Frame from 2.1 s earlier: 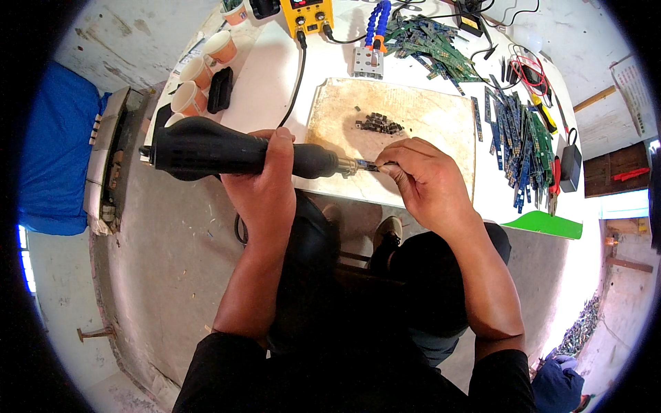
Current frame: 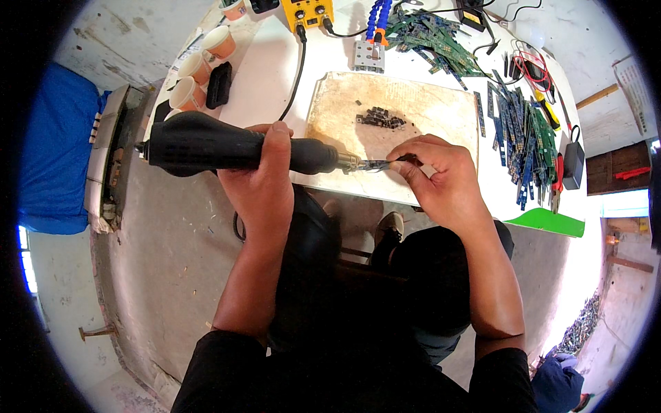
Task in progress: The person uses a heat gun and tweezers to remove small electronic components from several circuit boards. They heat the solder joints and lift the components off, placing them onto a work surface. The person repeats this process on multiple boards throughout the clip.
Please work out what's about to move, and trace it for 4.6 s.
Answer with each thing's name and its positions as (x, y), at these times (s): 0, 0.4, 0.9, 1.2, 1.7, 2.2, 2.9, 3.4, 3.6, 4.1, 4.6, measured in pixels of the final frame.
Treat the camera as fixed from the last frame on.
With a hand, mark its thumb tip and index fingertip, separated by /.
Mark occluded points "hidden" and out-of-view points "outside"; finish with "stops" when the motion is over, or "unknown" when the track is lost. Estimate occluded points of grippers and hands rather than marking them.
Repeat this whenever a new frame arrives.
black heat gun: (240, 150) (239, 149) (243, 151) (242, 151) (249, 167) (238, 192) (240, 191) (235, 182) (238, 195) (241, 183) (246, 184)
black curved tweezers: (401, 159) (401, 159) (406, 157) (398, 156) (408, 155) (411, 154) (406, 139) (413, 140) (410, 146) (404, 149) (401, 148)
left hand: (279, 127)/(278, 131) (279, 127)/(276, 131) (281, 130)/(282, 131) (282, 130)/(281, 129) (296, 143)/(295, 146) (289, 161)/(285, 158) (288, 169)/(281, 153) (277, 153)/(266, 161) (276, 167)/(265, 174) (278, 155)/(269, 165) (295, 161)/(283, 169)
right hand: (400, 166)/(397, 159) (400, 166)/(397, 160) (403, 165)/(401, 157) (396, 164)/(394, 156) (405, 163)/(404, 154) (409, 159)/(407, 148) (410, 144)/(407, 134) (417, 144)/(415, 135) (412, 152)/(409, 142) (407, 156)/(403, 148) (405, 154)/(404, 147)

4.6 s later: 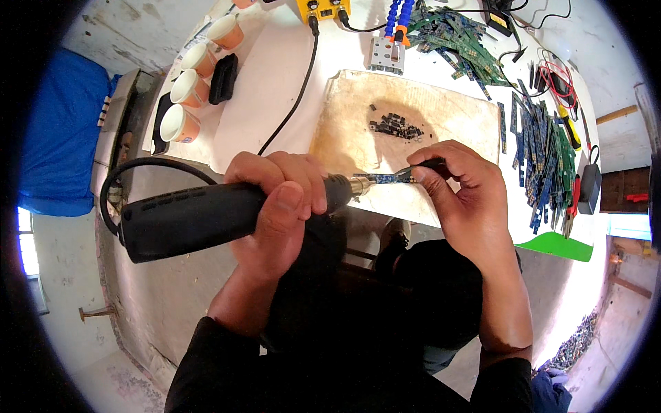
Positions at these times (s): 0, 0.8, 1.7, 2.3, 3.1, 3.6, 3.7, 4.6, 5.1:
black heat gun: (238, 212) (237, 199) (237, 195) (249, 195) (250, 190) stops
left hand: (294, 188)/(280, 192) (290, 169)/(279, 182) (283, 161)/(273, 173) (302, 165)/(287, 174) (303, 158)/(289, 168) (304, 159)/(292, 167) (304, 162)/(292, 169) (306, 158)/(294, 166) (303, 155)/(289, 165)

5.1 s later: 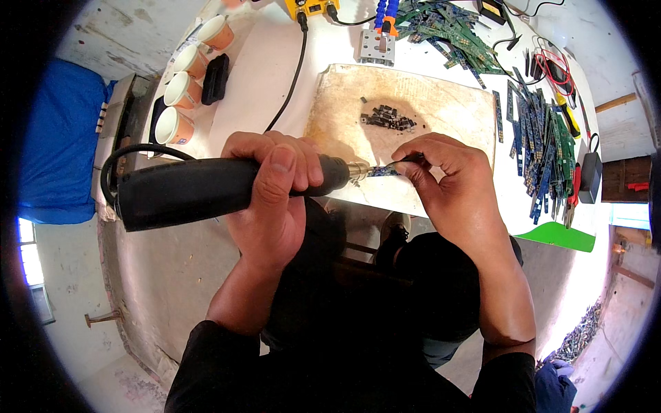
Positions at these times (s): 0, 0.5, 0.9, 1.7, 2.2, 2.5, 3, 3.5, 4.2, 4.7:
black heat gun: (234, 187) (234, 187) (232, 186) (225, 184) (226, 172) stops
black curved tweezers: (403, 160) (403, 160) (407, 152) (406, 151) (403, 151) (404, 153) (400, 160) (399, 161) (396, 162) (408, 139)
left hand: (287, 150)/(275, 161) (285, 152)/(274, 160) (281, 150)/(269, 160) (265, 151)/(256, 161) (274, 140)/(262, 150) (262, 140)/(251, 147) (273, 141)/(262, 150) (274, 141)/(266, 153) (274, 140)/(265, 150) (266, 138)/(258, 149)
right hand: (408, 168)/(403, 156) (407, 168)/(403, 156) (412, 159)/(409, 148) (409, 158)/(409, 145) (407, 162)/(406, 148) (407, 163)/(406, 150) (405, 167)/(402, 157) (403, 169)/(400, 159) (399, 171)/(398, 162) (414, 148)/(412, 136)

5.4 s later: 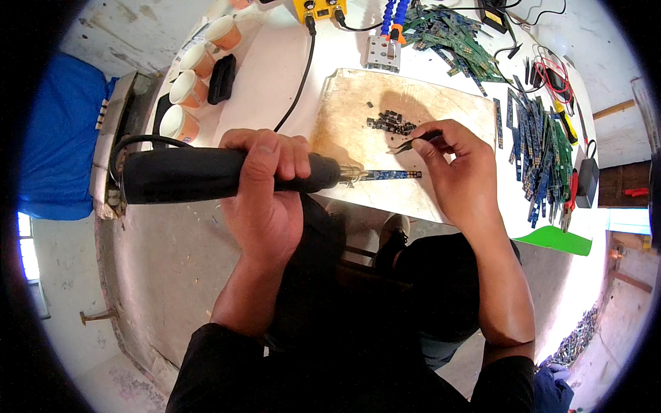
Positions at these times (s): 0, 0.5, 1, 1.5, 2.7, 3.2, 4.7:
black heat gun: (232, 173) (234, 173) (235, 172) (234, 170) (225, 175) (231, 174) (270, 158)
black curved tweezers: (416, 139) (406, 156) (399, 164) (394, 169) (401, 149) (402, 132) (435, 168)
narrow blue circuit board strip: (391, 174) (391, 174) (391, 174) (377, 174) (384, 174) (384, 174) (401, 173)
left hand: (266, 140)/(263, 151) (274, 142)/(263, 152) (278, 140)/(270, 149) (277, 137)/(268, 147) (258, 135)/(248, 145) (262, 138)/(258, 150) (314, 125)/(306, 130)
right hand: (420, 146)/(419, 137) (405, 165)/(406, 154) (402, 171)/(400, 161) (397, 175)/(397, 168) (405, 156)/(399, 143) (402, 141)/(401, 131) (436, 175)/(436, 165)

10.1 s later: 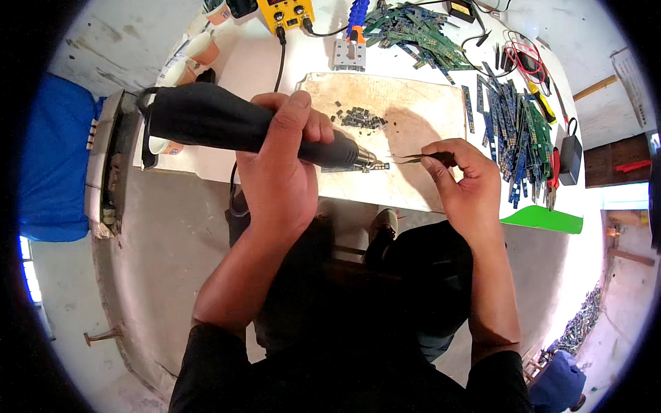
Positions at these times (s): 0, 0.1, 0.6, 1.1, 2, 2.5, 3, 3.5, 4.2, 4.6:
left hand: (301, 98)/(292, 106) (301, 100)/(293, 108) (299, 103)/(294, 112) (314, 102)/(309, 113) (309, 102)/(303, 112) stops

